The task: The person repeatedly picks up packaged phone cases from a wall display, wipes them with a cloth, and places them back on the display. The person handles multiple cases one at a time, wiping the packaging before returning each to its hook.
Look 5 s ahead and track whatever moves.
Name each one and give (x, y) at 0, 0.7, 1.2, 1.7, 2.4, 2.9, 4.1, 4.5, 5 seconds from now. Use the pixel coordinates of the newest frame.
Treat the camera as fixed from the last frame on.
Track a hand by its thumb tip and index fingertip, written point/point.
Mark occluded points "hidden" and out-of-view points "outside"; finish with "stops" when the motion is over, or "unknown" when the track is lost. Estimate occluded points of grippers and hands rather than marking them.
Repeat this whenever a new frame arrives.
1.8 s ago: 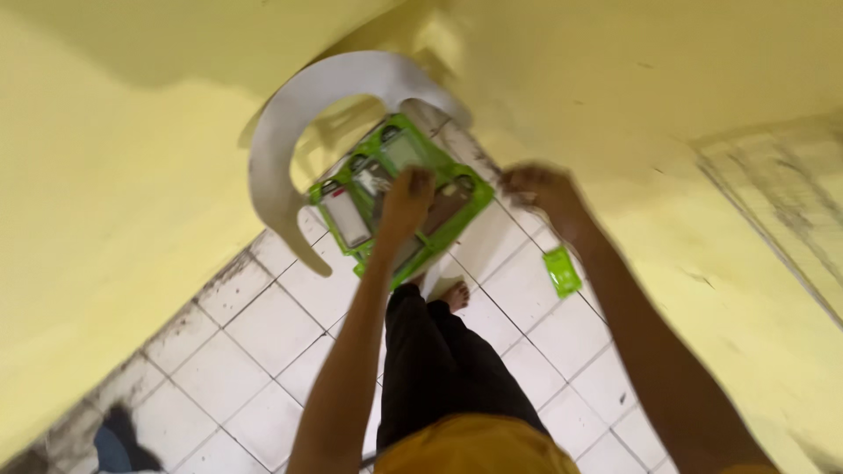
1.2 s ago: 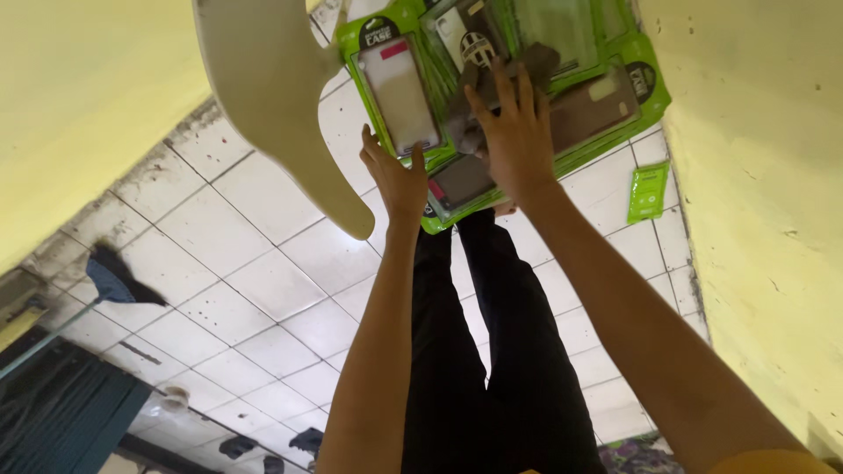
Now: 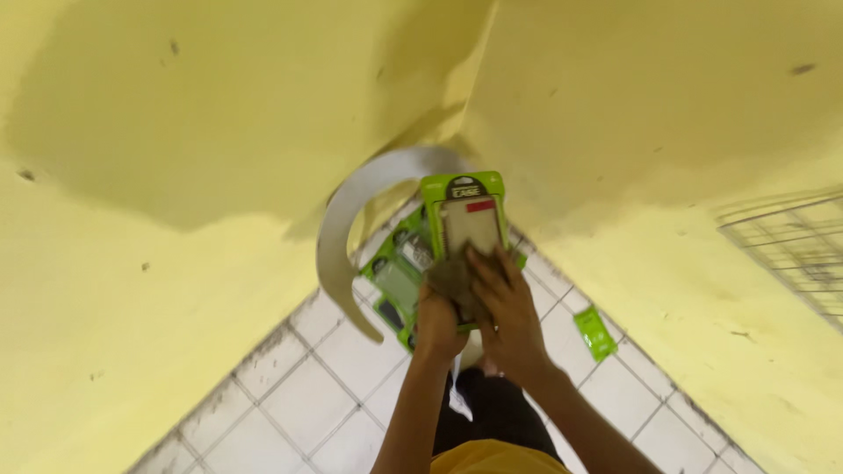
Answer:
clear phone case with red label in green package: (470, 244) (558, 258) (525, 260) (460, 301) (419, 342) (573, 398) outside outside outside
gray-brown cloth: (457, 276) (554, 229) (514, 197) (466, 327) (449, 239) (433, 283) stops
left hand: (441, 268)/(453, 255) (522, 243)/(557, 245) (496, 236)/(528, 232) (428, 294)/(462, 298) (404, 334)/(424, 326) (557, 393)/(549, 354) outside outside outside
right hand: (481, 307)/(470, 279) (580, 288)/(591, 260) (519, 255)/(510, 206) (464, 381)/(450, 347) (452, 271)/(454, 245) (559, 414)/(553, 390) outside outside outside

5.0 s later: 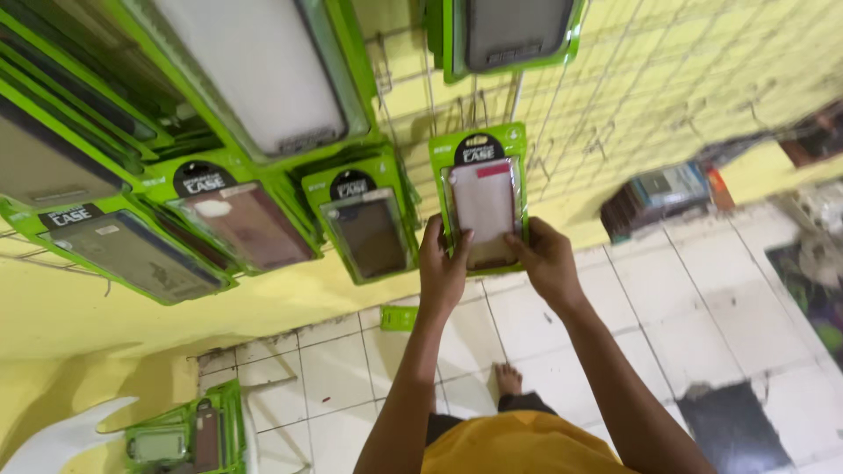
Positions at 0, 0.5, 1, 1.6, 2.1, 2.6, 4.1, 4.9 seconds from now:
clear phone case with red label in green package: (482, 200) (493, 192) (462, 151) stops
gray-brown cloth: outside outside outside outside outside outside (198, 411) (25, 469)
pale green phone case in green package: (158, 445) (158, 445) (158, 445) (158, 445) (158, 445) (158, 445) (166, 427) (156, 433)
left hand: (471, 233)/(459, 218) (486, 219)/(480, 216) (477, 239)/(451, 233) (307, 380)/(306, 364) outside outside outside outside
right hand: (509, 239)/(507, 233) (519, 221)/(521, 226) (501, 258)/(509, 237) (364, 322)/(354, 309) outside outside (138, 441)/(139, 433) outside

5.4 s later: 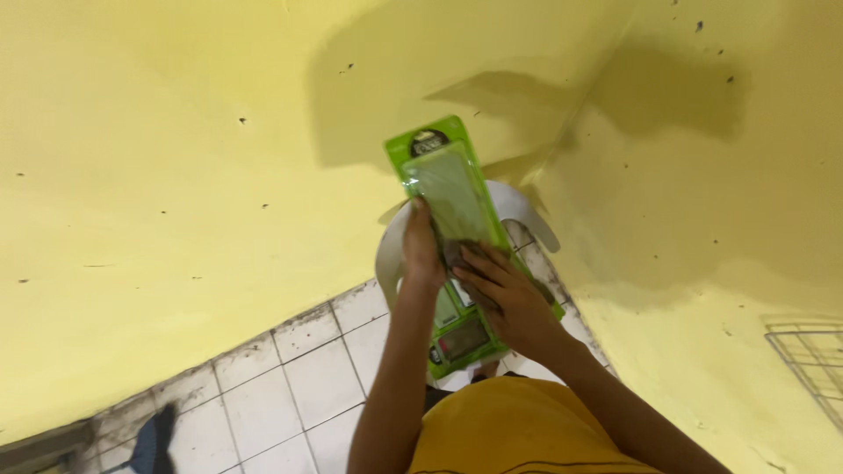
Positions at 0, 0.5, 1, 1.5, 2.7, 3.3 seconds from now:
gray-brown cloth: (468, 263) (486, 218) (463, 180) (437, 309) (472, 281) (472, 281)
pale green phone case in green package: (447, 204) (466, 217) (473, 246) (400, 255) (515, 338) outside
left hand: (417, 196)/(443, 185) (461, 216)/(479, 194) (447, 208)/(480, 210) (367, 235)/(403, 221) (520, 322)/(510, 288) outside
right hand: (485, 291)/(463, 264) (482, 235)/(492, 191) (473, 200)/(471, 158) (479, 327)/(449, 305) (533, 351)/(539, 343) outside

